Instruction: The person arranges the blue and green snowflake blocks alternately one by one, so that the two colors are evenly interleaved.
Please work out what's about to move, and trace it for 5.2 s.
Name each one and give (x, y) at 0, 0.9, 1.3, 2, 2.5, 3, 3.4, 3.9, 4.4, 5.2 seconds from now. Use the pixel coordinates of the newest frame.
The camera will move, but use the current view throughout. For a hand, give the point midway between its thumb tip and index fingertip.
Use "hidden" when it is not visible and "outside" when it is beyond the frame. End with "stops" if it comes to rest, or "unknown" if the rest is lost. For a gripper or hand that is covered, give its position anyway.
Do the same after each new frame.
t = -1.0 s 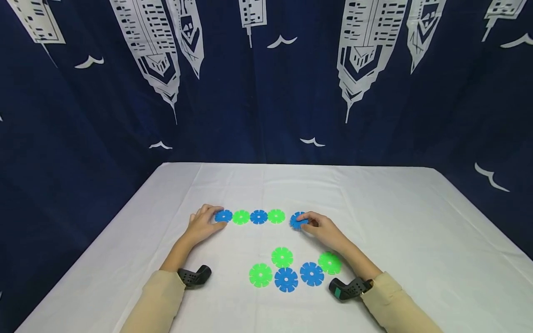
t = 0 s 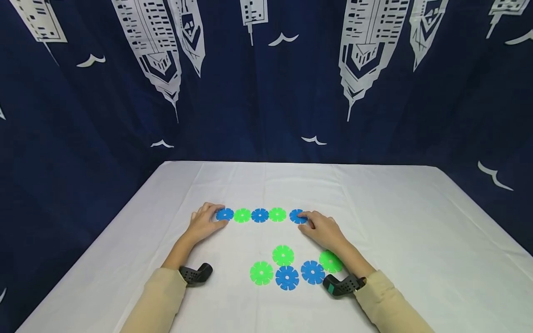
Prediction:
green snowflake block: (283, 255) (283, 255) (283, 255) (283, 255) (283, 255) (283, 255) (282, 257) (282, 254) (283, 251) (305, 221)
right hand: (303, 221) (301, 221) (301, 221) (302, 221) (304, 229) (294, 252) (288, 257) (288, 255) (290, 245) (313, 220)

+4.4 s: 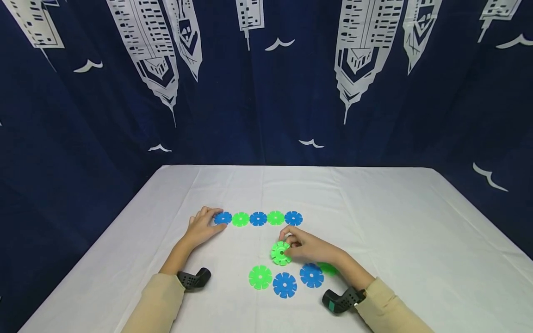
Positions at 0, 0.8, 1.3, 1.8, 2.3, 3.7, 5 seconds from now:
green snowflake block: (281, 253) (303, 224) (316, 214) (316, 215) (315, 218) (310, 218) (310, 218)
right hand: (288, 247) (310, 223) (323, 212) (322, 218) (321, 221) (314, 217) (288, 287)

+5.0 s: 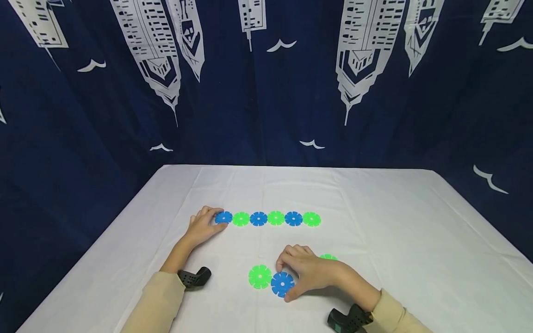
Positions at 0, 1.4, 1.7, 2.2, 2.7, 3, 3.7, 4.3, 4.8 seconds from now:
blue snowflake block: (282, 284) (286, 264) (294, 247) (307, 231) (323, 217) (331, 215) (332, 218) stops
right hand: (288, 287) (289, 265) (298, 249) (310, 228) (328, 214) (334, 213) (337, 220) stops

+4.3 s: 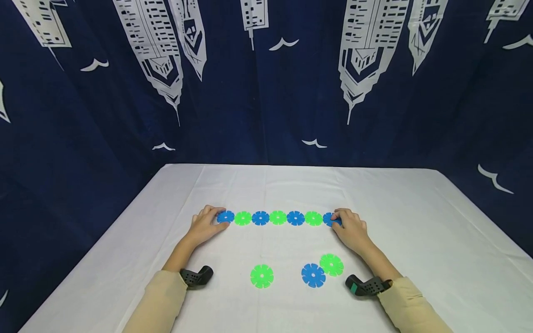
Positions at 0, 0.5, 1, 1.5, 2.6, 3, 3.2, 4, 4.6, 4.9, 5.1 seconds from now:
green snowflake block: (331, 265) (331, 265) (331, 265) (331, 265) (335, 254) (341, 229) (349, 220) stops
right hand: (339, 221) (339, 220) (338, 231) (340, 261) (340, 252) (345, 226) (351, 215) (364, 219) (360, 221) stops

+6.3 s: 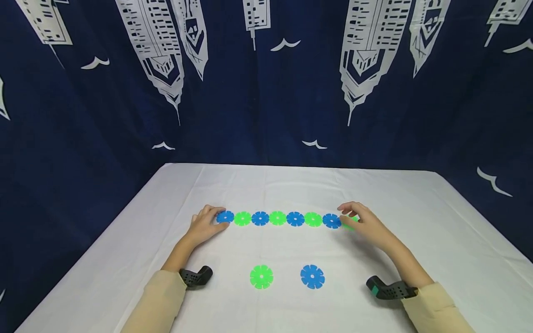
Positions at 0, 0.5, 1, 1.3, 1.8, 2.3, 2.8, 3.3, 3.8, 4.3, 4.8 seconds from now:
blue snowflake block: (312, 277) (312, 277) (312, 276) (313, 275) (309, 270) (332, 245) (346, 233) (365, 220) (373, 221) stops
right hand: (344, 215) (326, 267) (320, 277) (320, 278) (321, 269) (339, 248) (356, 236) (371, 215) (382, 220) (381, 215) (380, 221)

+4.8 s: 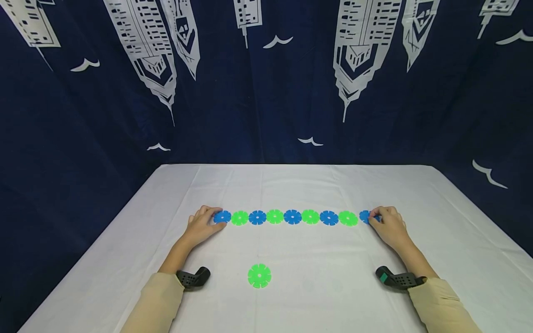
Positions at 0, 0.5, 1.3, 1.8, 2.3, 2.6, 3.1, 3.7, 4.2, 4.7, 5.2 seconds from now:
right hand: (377, 217) (374, 218) (373, 217) (373, 217) (368, 205) (342, 202) (298, 224) (271, 261) (264, 276) (260, 278) (266, 276)

